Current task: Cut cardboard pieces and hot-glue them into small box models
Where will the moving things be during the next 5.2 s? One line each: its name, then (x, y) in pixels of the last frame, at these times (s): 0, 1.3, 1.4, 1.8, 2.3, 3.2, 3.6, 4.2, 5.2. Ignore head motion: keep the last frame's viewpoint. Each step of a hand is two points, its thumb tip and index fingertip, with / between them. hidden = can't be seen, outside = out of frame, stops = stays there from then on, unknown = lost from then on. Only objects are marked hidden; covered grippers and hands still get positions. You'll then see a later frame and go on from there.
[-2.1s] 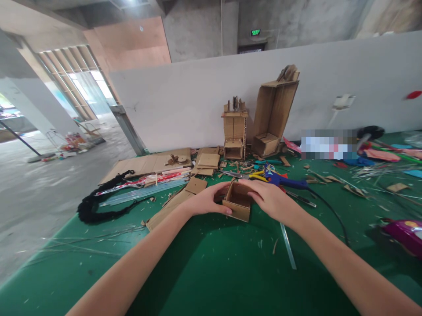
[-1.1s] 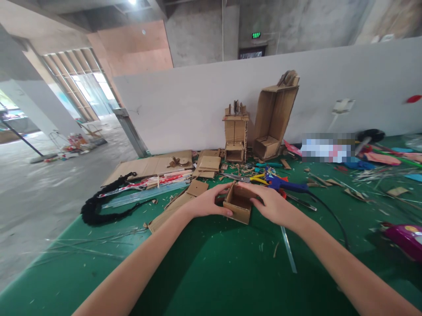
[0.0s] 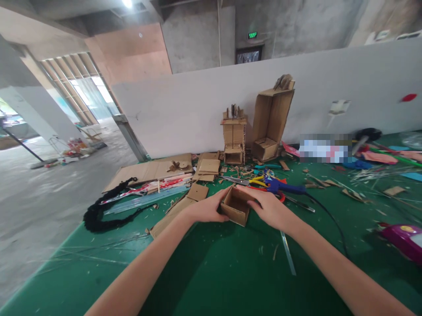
plain rectangular cardboard panel: (243, 197) (245, 197) (248, 192) (230, 182) (226, 177) (218, 175) stops
blue hot glue gun: (279, 186) (279, 186) (279, 186) (272, 185) (276, 176) (263, 200) (264, 199) (264, 201) (257, 203)
left hand: (232, 223)/(235, 187) (229, 223)/(232, 186) (230, 209)/(230, 179) (232, 188)/(229, 186) (220, 180)/(223, 176) (213, 180)/(218, 176) (217, 180)/(219, 177) (221, 180)/(221, 178) (215, 179)/(219, 175)
right hand: (251, 200)/(236, 185) (251, 200)/(244, 188) (250, 197)/(247, 185) (263, 189)/(257, 177) (280, 184)/(281, 175) (245, 207)/(248, 211) (246, 207)/(246, 207) (246, 205)/(251, 207) (246, 212)/(251, 209)

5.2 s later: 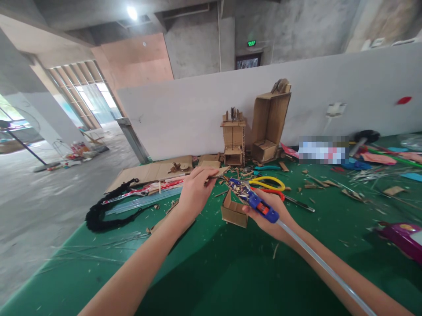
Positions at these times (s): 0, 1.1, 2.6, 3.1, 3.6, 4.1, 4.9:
blue hot glue gun: (256, 202) (261, 192) (259, 198) (259, 201) (261, 194) (262, 192) (262, 190)
right hand: (244, 208)/(249, 205) (247, 196)/(255, 199) (244, 201)/(251, 205) (243, 204)/(246, 202) (246, 197)/(251, 197) (248, 195)/(250, 193) (248, 194)/(251, 194)

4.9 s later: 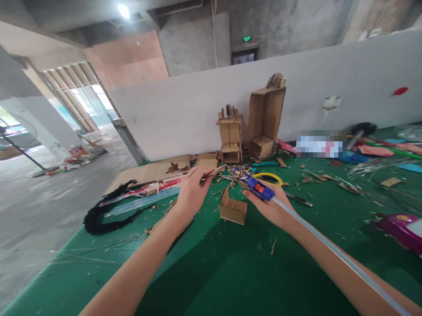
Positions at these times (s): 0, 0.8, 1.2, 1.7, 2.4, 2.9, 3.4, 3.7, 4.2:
plain rectangular cardboard panel: (215, 171) (218, 168) (241, 180) (245, 189) (240, 194) (244, 196) (233, 217) (229, 205) (206, 172)
blue hot glue gun: (257, 187) (288, 186) (271, 180) (271, 180) (271, 180) (271, 180) (271, 180) (271, 180) (268, 180)
left hand: (211, 175)/(213, 172) (218, 172)/(214, 167) (242, 189)/(240, 183) (221, 215)/(222, 179) (226, 219)/(232, 198) (213, 163)/(219, 165) (233, 211)/(241, 189) (226, 199)/(233, 197) (202, 171)/(202, 171)
right hand: (244, 191)/(247, 191) (247, 188)/(248, 178) (248, 183)/(244, 178) (249, 190)/(250, 191) (244, 193)/(244, 193) (242, 188)/(242, 194) (233, 218)/(240, 217) (250, 188)/(246, 191) (272, 184)/(274, 178)

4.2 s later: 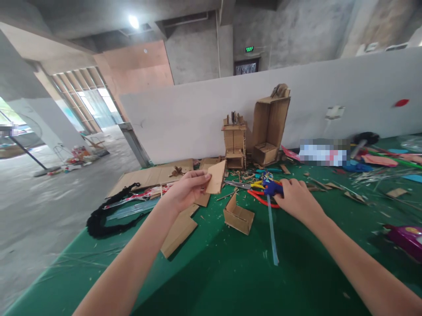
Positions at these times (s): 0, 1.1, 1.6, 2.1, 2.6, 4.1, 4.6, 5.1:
blue hot glue gun: (274, 187) (272, 191) (272, 191) (271, 194) hidden (270, 193) (270, 195) (265, 202)
left hand: (211, 177)/(211, 176) (215, 184)/(215, 183) stops
right hand: (278, 191)/(280, 185) (253, 195)/(253, 198) (253, 195)/(253, 199) (251, 199)/(251, 203) unknown

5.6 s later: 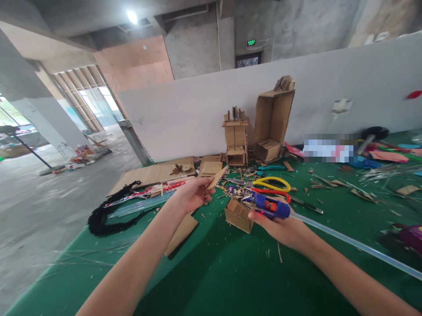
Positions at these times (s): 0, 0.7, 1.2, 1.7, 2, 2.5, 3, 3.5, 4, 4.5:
plain rectangular cardboard panel: (217, 179) (218, 179) (221, 182) (214, 170) (218, 173) (240, 186) (254, 190) (257, 196) (252, 199) (251, 200)
blue hot glue gun: (268, 205) (267, 202) (257, 210) (261, 193) (280, 186) (288, 187) stops
left hand: (213, 181)/(213, 179) (214, 180)/(215, 179) (218, 182)/(219, 180) (211, 171)/(212, 171) (214, 169)/(214, 168) (233, 181)/(236, 175) (248, 198)/(246, 174) (251, 217)/(235, 204) (252, 221)/(237, 193) (249, 220)/(240, 203)
right hand: (248, 211)/(254, 217) (249, 205)/(250, 200) (254, 210)/(247, 196) (269, 195)/(262, 183) (291, 186)/(289, 180) (268, 184)/(261, 172) (259, 192)/(260, 190) (260, 194)/(265, 196) (255, 199)/(259, 201) (255, 199)/(258, 203)

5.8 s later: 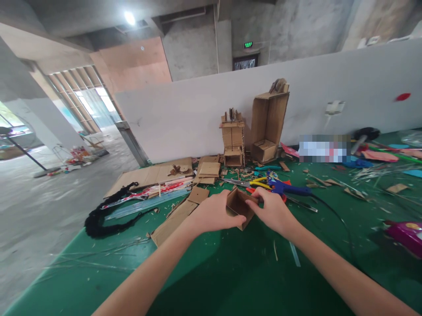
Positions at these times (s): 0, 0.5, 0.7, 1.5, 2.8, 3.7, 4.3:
cardboard square with a small hole: (198, 195) (198, 195) (198, 195) (198, 195) (200, 196) (242, 194) (242, 201)
left hand: (245, 218)/(236, 205) (245, 218)/(237, 206) (245, 218)/(237, 206) (230, 215)/(237, 191) (208, 207)/(200, 192) (249, 225)/(242, 180) (233, 218)/(237, 190)
right hand: (250, 200)/(251, 202) (249, 200)/(251, 202) (249, 200)/(252, 203) (249, 197)/(249, 197) (245, 199)/(245, 192) (249, 193)/(250, 180) (248, 196)/(247, 191)

